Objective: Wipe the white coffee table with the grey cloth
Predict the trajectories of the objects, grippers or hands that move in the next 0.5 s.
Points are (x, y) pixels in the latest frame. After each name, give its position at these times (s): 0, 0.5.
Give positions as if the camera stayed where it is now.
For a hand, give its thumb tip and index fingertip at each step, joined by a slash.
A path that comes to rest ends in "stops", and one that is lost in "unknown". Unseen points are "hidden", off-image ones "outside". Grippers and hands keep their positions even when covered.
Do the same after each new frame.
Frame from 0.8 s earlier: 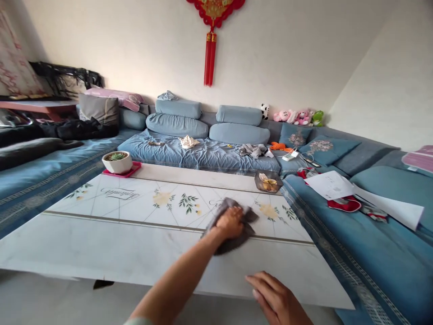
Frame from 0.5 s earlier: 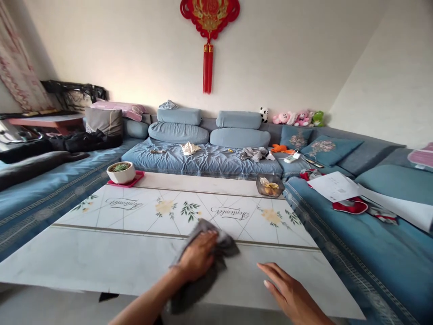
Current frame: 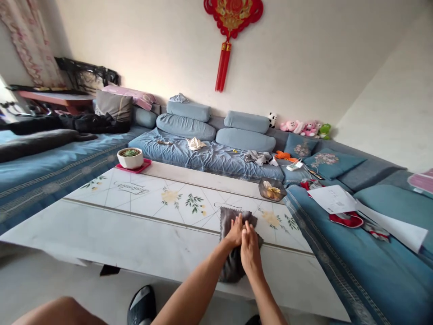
grey cloth: (235, 244) (177, 244)
left hand: (245, 228)/(247, 214) (136, 203)/(136, 196)
right hand: (244, 235)/(244, 225) (183, 239)/(181, 226)

